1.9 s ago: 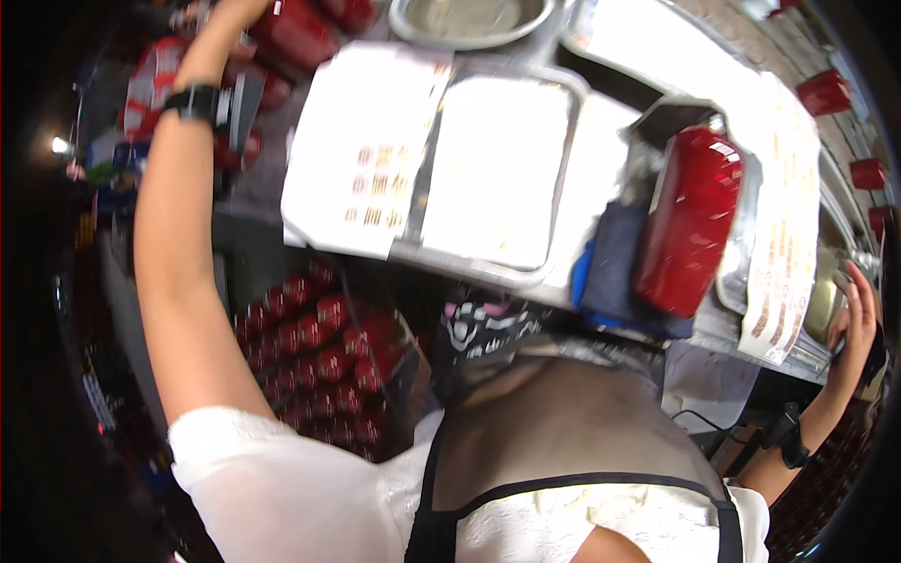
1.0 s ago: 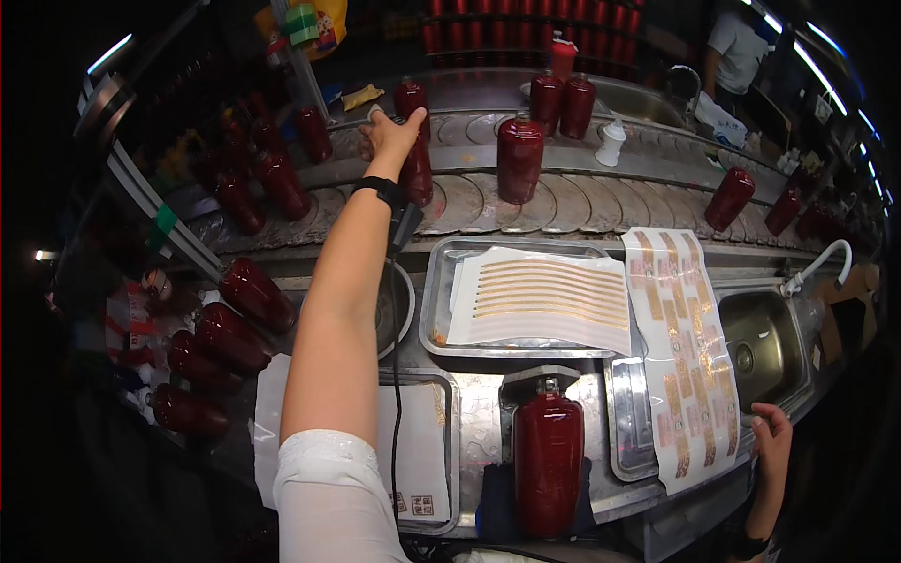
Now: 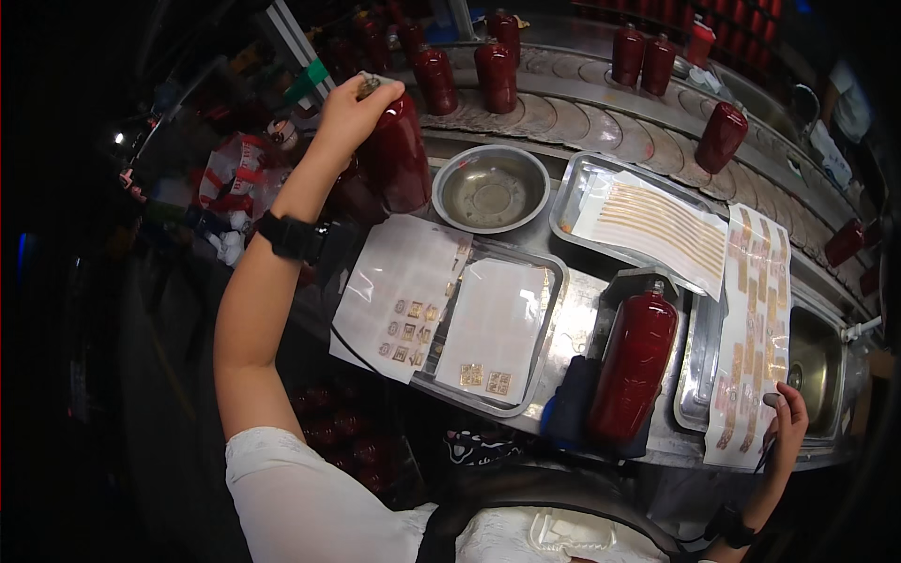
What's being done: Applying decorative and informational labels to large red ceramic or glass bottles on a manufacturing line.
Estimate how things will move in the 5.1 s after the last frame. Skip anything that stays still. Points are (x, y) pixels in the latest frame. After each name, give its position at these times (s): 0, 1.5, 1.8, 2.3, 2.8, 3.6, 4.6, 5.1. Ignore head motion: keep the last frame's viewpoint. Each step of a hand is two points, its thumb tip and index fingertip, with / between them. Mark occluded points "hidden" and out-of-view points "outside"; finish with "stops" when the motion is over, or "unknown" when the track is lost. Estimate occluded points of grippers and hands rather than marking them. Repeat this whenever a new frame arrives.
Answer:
plain red bottle: (398, 152) (329, 241) stops
gold logo and character decal: (417, 311) (421, 302) (432, 283) (434, 255) (499, 281) (660, 348) (644, 345) (643, 354)
left hand: (402, 82)/(400, 87) (409, 292)/(390, 276) (421, 266)/(407, 227) (428, 237)/(425, 205) (421, 215)/(427, 199) (663, 319)/(665, 304) (637, 360)/(626, 294) (639, 371)/(625, 301)
right hand: (784, 399)/(784, 386) (756, 420)/(754, 405) (747, 416)/(746, 401) (741, 413)/(739, 398) (723, 414)/(723, 399) (651, 363)/(679, 324) (647, 368)/(681, 323) (653, 336)/(673, 310)

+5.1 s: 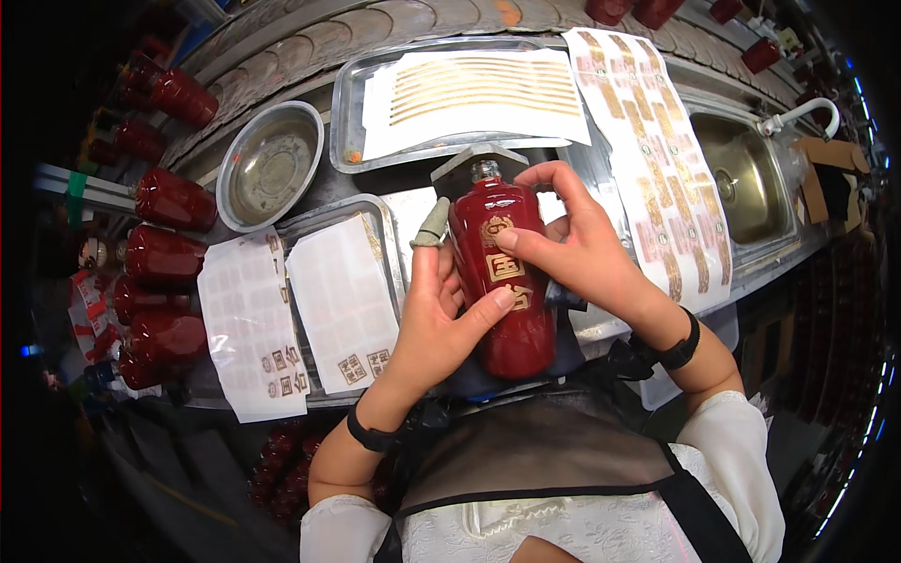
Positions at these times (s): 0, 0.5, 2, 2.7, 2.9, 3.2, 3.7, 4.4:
left hand: (508, 290)/(452, 208) (504, 278)/(451, 207) (500, 275)/(452, 206) (479, 206)/(469, 194) (482, 204)/(473, 191) (483, 204)/(475, 191) (490, 238)/(466, 204) (494, 237)/(466, 201)
right hand: (505, 238)/(522, 186) (501, 222)/(522, 186) (502, 218)/(522, 185) (506, 202)/(519, 186) (504, 201)/(518, 186) (504, 201)/(519, 183) (516, 238)/(525, 183) (514, 238)/(525, 180)

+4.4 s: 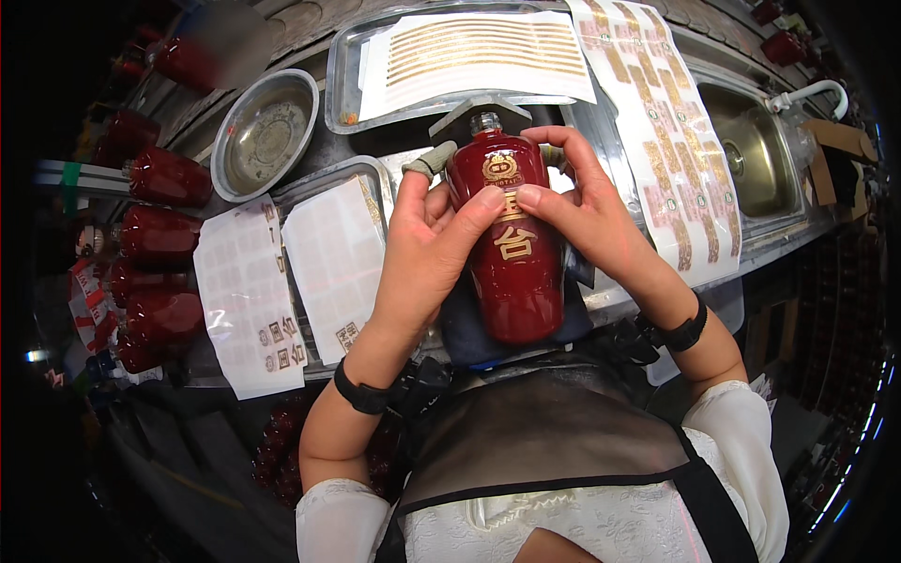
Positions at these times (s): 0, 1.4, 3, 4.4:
blue squeegee card: (579, 269) (569, 280) (582, 206) (512, 290)
left hand: (494, 191)/(464, 157) (523, 242)/(469, 196) (519, 251)/(457, 174) (479, 227)/(463, 169)
right hand: (516, 193)/(527, 135) (510, 211)/(528, 140) (570, 224)/(570, 168) (537, 301)/(526, 293)

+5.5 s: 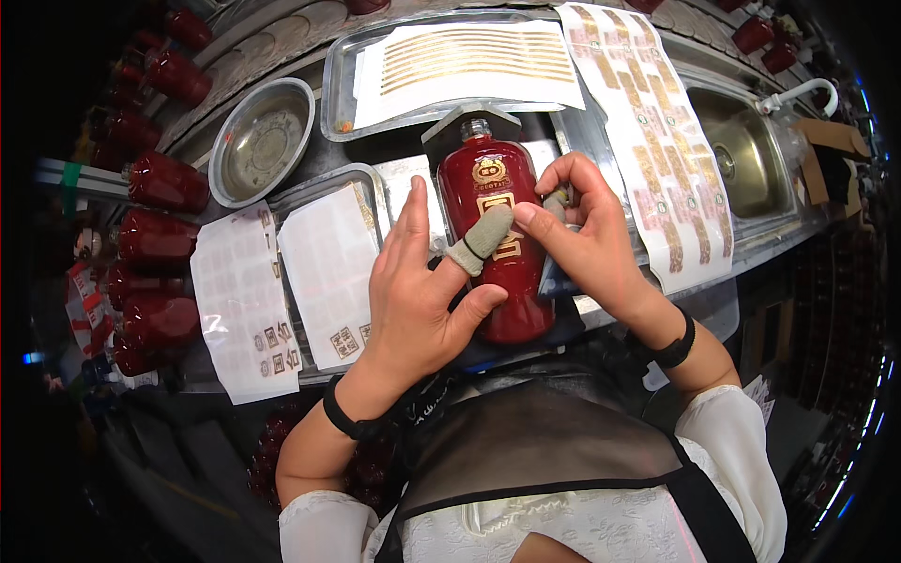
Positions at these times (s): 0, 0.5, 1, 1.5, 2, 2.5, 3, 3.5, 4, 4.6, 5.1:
red bottle with clear neck: (498, 239) (498, 239) (498, 239) (498, 239) (498, 242) (479, 190) (500, 238) (501, 237) (507, 236) (499, 240) (499, 240)
gold logo and character decal: (496, 207) (496, 207) (496, 207) (496, 207) (495, 211) (470, 196) (466, 214) (457, 213) (462, 215) (493, 208) (493, 208)
gold band decal with green emblem: (711, 207) (711, 207) (711, 207) (711, 207) (711, 207) (711, 207) (711, 207) (714, 198) (720, 186) (745, 162) (578, 275)
blue squeegee card: (558, 277) (553, 280) (555, 291) (558, 302) (576, 205) (663, 229) (716, 248) (736, 264) (759, 246) (805, 205) (750, 230)
left hand: (504, 290)/(492, 224) (499, 261)/(494, 203) (493, 296)/(491, 243) (481, 203)/(484, 163) (499, 182)/(469, 157) (387, 208)/(410, 188) (469, 251)/(435, 192) (459, 248)/(434, 196) (464, 250)/(437, 199) (433, 214)/(413, 139) (478, 334)/(474, 195)
right hand: (518, 209)/(541, 197) (517, 213)/(538, 195) (527, 223)/(539, 191) (529, 235)/(537, 201) (584, 187)/(584, 160) (502, 301)/(495, 299) (716, 216)/(712, 221) (727, 227)/(726, 231) (734, 199)/(739, 197) (774, 148)/(778, 148) (703, 272)/(701, 266)

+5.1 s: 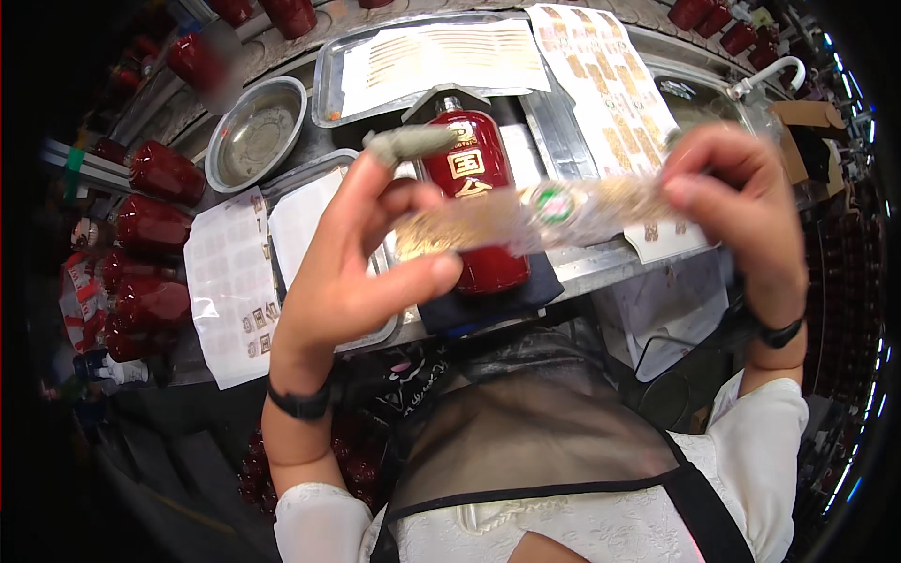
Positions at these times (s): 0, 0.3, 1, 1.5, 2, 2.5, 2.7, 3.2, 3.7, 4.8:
gold band decal with green emblem: (550, 208) (493, 238) (491, 242) (491, 242) (491, 242) (490, 242) (488, 242) (485, 242) (487, 241) (493, 238)
blue squeegee card: (726, 189) (688, 207) (589, 250) hidden hidden hidden (574, 267) hidden hidden hidden
left hand: (456, 264)/(452, 143) (418, 258)/(404, 201) (426, 237)/(406, 185) (461, 236)/(431, 183) (462, 240)/(432, 183) (466, 244)/(433, 184) (470, 244)/(435, 182) (476, 241)/(428, 174) (480, 241)/(437, 179) (480, 228)/(447, 175)
right hand: (670, 193)/(670, 194) (569, 223)/(571, 224) (550, 204)/(547, 199) (518, 223)/(523, 188) (520, 219)/(522, 183) (518, 227)/(518, 188) (524, 216)/(517, 183) (518, 227)/(513, 185) (520, 221)/(511, 184) (521, 210)/(513, 187)

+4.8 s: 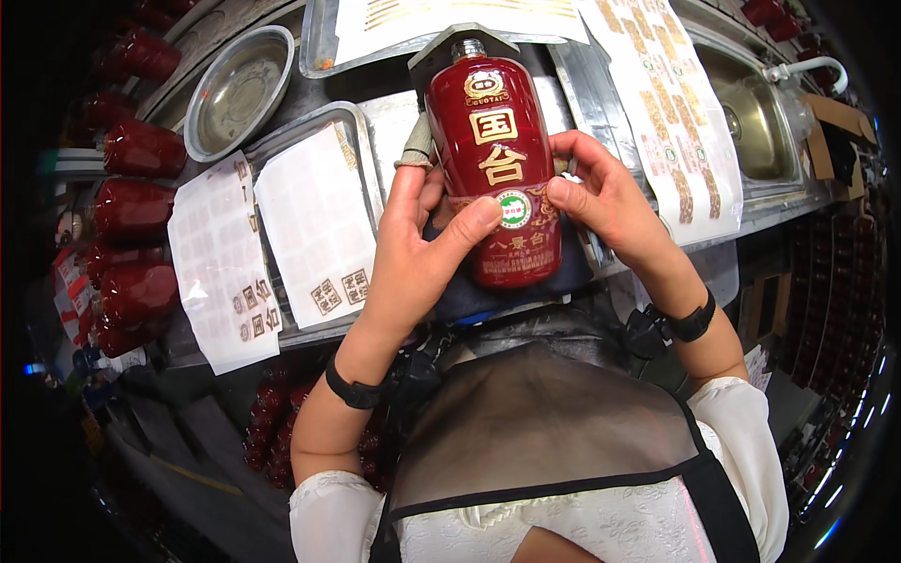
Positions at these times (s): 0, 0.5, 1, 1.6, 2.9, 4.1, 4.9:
gold logo and character decal: (494, 125) (493, 125) (501, 120) (504, 118) (492, 126) (494, 101) (541, 122)
gold band decal with green emblem: (512, 214) (511, 212) (520, 208) (521, 206) (507, 214) (510, 193) (524, 211)
blue squeegee card: hidden (624, 174) (560, 178) (478, 320) (563, 223) (590, 331) (591, 231)
left hand: (499, 204)/(457, 135) (502, 228)/(443, 133) (505, 229)/(453, 136) (456, 247)/(419, 162) (489, 211)/(435, 139) (503, 287)/(437, 139) (482, 208)/(445, 140)
right hand: (546, 181)/(535, 150) (626, 164)/(627, 127) (551, 198)/(544, 167) (506, 355)/(499, 345) (556, 211)/(576, 188) (572, 324)/(512, 284) (570, 232)/(591, 205)

